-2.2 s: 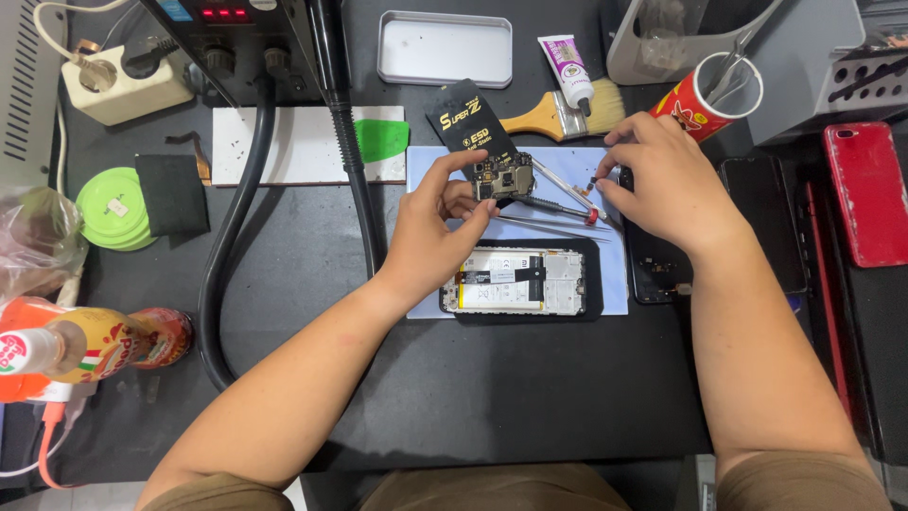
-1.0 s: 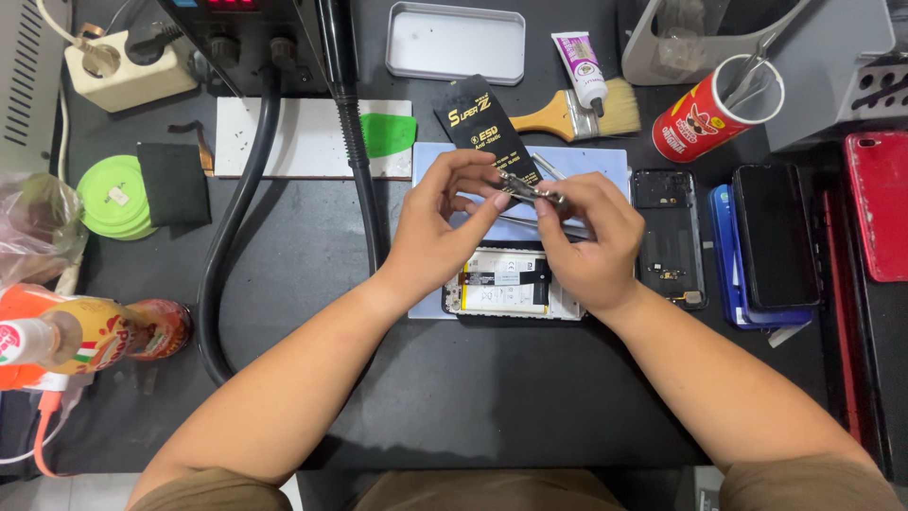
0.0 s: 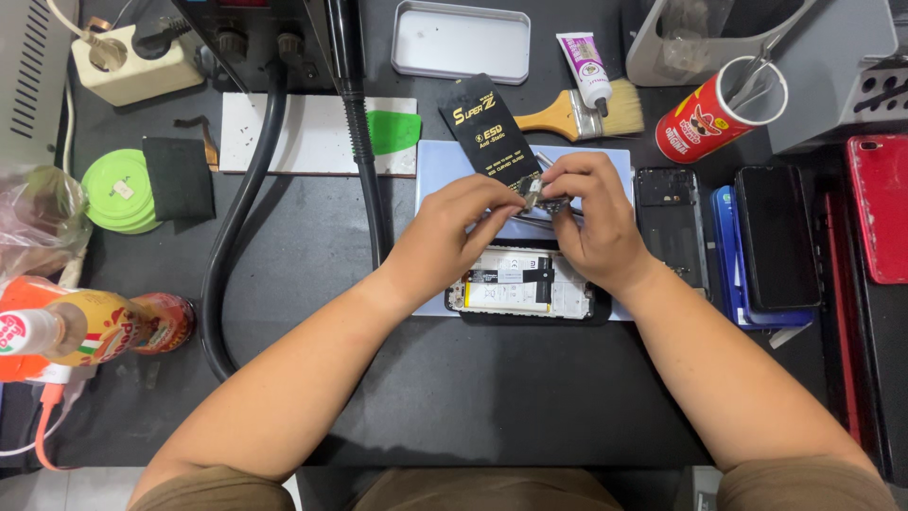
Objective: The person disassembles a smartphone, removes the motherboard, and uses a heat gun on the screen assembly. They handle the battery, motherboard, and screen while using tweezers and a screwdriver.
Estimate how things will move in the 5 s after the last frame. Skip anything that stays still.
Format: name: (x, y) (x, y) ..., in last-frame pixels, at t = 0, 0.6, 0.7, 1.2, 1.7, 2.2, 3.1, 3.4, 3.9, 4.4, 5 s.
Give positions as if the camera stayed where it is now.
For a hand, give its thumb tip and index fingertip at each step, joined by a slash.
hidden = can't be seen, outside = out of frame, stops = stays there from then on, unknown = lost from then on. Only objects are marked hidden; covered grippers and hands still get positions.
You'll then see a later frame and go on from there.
phone motherboard: (536, 196) (543, 205) (543, 205) (531, 198) (516, 211) (513, 223) (506, 229) (507, 232) (509, 235) (511, 235) (508, 201)
left hand: (512, 215)/(516, 203) (519, 233)/(522, 215) (518, 232)/(522, 216) (503, 208)/(500, 195) (510, 205)/(513, 204) (509, 209)/(507, 202) (505, 202)/(511, 200) (507, 202)/(513, 203) (508, 206)/(514, 204) (508, 206)/(513, 205) (526, 232)/(504, 168)
right hand: (556, 202)/(552, 187) (550, 209)/(557, 193) (549, 209)/(556, 195) (547, 209)/(555, 196) (521, 223)/(532, 206) (513, 228)/(520, 208) (526, 216)/(522, 203) (587, 162)/(584, 148) (598, 173)/(589, 165) (588, 170)/(594, 161) (534, 204)/(532, 182)

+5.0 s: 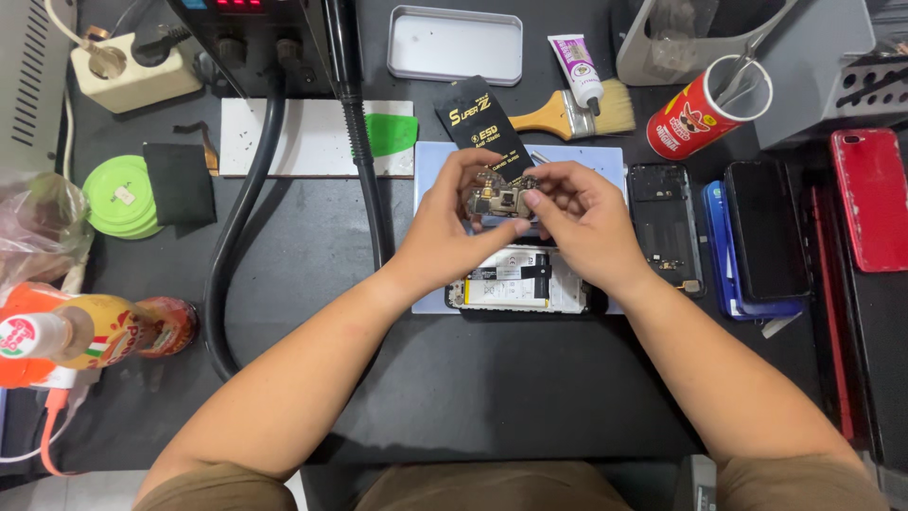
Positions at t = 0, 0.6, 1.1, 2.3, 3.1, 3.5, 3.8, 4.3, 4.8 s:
phone motherboard: (501, 197) (507, 200) (507, 197) (524, 204) (535, 209) stops
left hand: (520, 227)/(497, 165) (517, 228)/(513, 176) (516, 224)/(510, 166) (518, 234)/(505, 220) (511, 235)/(517, 225) stops
right hand: (527, 200)/(525, 179) (539, 197)/(540, 170) (521, 219)/(537, 166) (529, 207)/(549, 159) (551, 201)/(571, 184) stops

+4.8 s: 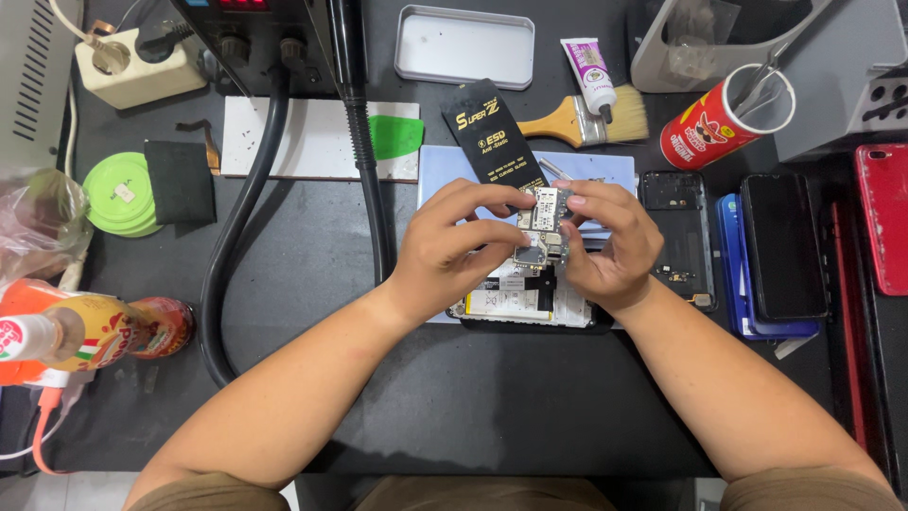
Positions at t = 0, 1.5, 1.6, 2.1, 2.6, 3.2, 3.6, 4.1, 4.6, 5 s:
phone motherboard: (543, 224) (542, 229) (542, 229) (542, 229) (543, 234) (544, 237) (542, 235) (539, 233) (521, 193) (527, 209)
left hand: (519, 245)/(521, 236) (518, 248)/(519, 238) (515, 247)/(519, 238) (518, 248)/(519, 235) (517, 253)/(507, 247) (518, 254)/(514, 254) (518, 254)/(517, 246) (512, 251)/(519, 239) (511, 220)/(499, 164) (522, 238)/(494, 175)

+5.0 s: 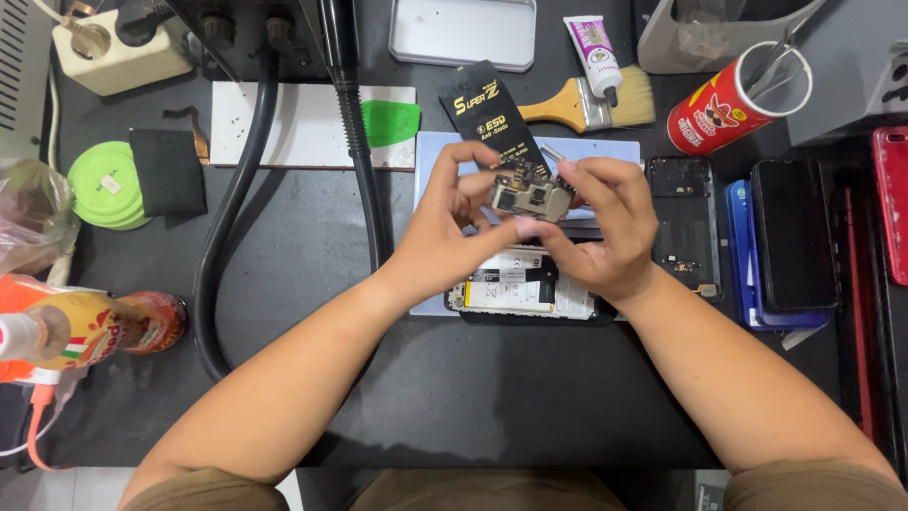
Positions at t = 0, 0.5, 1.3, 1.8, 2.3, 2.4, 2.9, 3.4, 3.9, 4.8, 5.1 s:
phone motherboard: (529, 196) (528, 183) (746, 179) (695, 189) (689, 181) stops
phone screen assembly with battery: (521, 282) (521, 282) (535, 286) (539, 284) (551, 262) (531, 208) (509, 163) (512, 162) (475, 213) (450, 185) (448, 196)
black rounded rectangular pad: hidden hidden (526, 289) (526, 289) (526, 289) (526, 289) (526, 289) (526, 289) (526, 289) (526, 289) (541, 272)
left hand: (524, 226)/(494, 160) (516, 208)/(510, 150) (531, 329)/(561, 240) (529, 326)/(561, 246) (541, 306)/(557, 220) (550, 240)/(526, 159) (501, 183)/(481, 129) (496, 184)/(488, 128) (474, 167)/(493, 134) (482, 192)/(494, 147) (407, 133)/(484, 122)
right hand: (533, 216)/(565, 165) (534, 218)/(556, 177) (748, 209)/(769, 184) (705, 214)/(710, 189) (674, 200)/(698, 160) (626, 207)/(640, 142) (540, 240)/(561, 157) (525, 257)/(567, 154) (512, 275)/(538, 226) (520, 300)/(565, 198) (549, 307)/(547, 287)

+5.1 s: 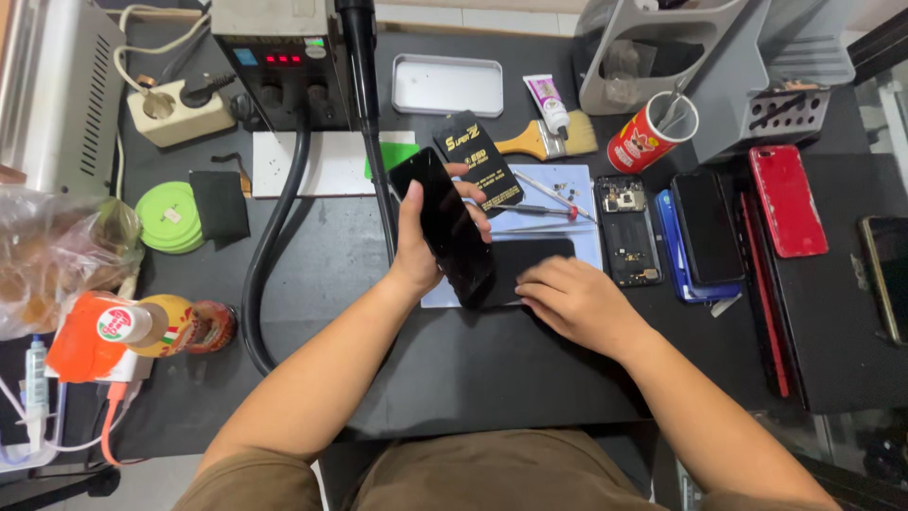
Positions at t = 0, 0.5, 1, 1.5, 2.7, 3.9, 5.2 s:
phone screen assembly with battery: (441, 224) (433, 226) (467, 245) (499, 274) (497, 279) (493, 273) (490, 275)
black rounded rectangular pad: (516, 271) (512, 60) (489, 114) stops
black heat gun with hose: (360, 57) (360, 57) (360, 57) (360, 57) (360, 57) (360, 57) (358, 17)
left hand: (409, 180)/(464, 169) (397, 189)/(450, 172) (470, 250)/(477, 200) (481, 291)/(459, 204) (474, 275)/(464, 241) (377, 150)/(338, 130) (375, 92)/(385, 93)
right hand: (527, 307)/(523, 290) (528, 112)/(527, 100) (493, 314)/(497, 226) (532, 315)/(520, 254) (516, 307)/(515, 275) (511, 301)/(513, 277) (354, 45)/(353, 69)

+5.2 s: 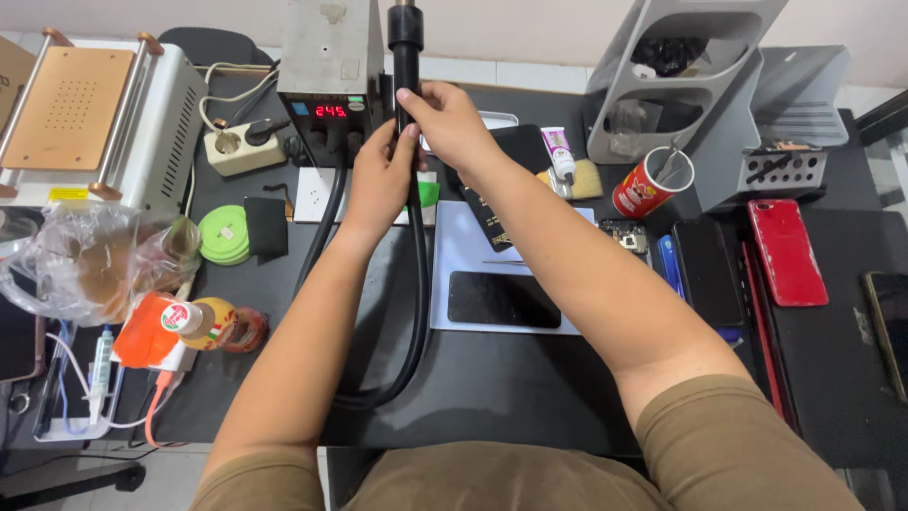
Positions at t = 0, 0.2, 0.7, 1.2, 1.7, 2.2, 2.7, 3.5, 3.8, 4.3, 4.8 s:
black heat gun with hose: (406, 71) (397, 69) (396, 59) (409, 142) (372, 235) (438, 264) (424, 261) (428, 283) (424, 254) (425, 289) (426, 255)
left hand: (415, 130)/(423, 132) (407, 134)/(407, 127) (488, 354)/(476, 325) (416, 173)/(398, 135) (323, 210)/(344, 235) (441, 262)/(420, 258) (432, 230)/(422, 273) (432, 254)/(422, 299) (415, 220)/(410, 268) (431, 260)/(419, 307) (433, 224)/(424, 270)
right hand: (402, 92)/(399, 111) (397, 93)/(394, 112) (389, 61)/(382, 87) (411, 152)/(416, 160) (589, 261)/(592, 256) (562, 281)/(567, 276) (554, 287)/(560, 282) (561, 285)/(567, 282) (563, 287)/(568, 287) stops

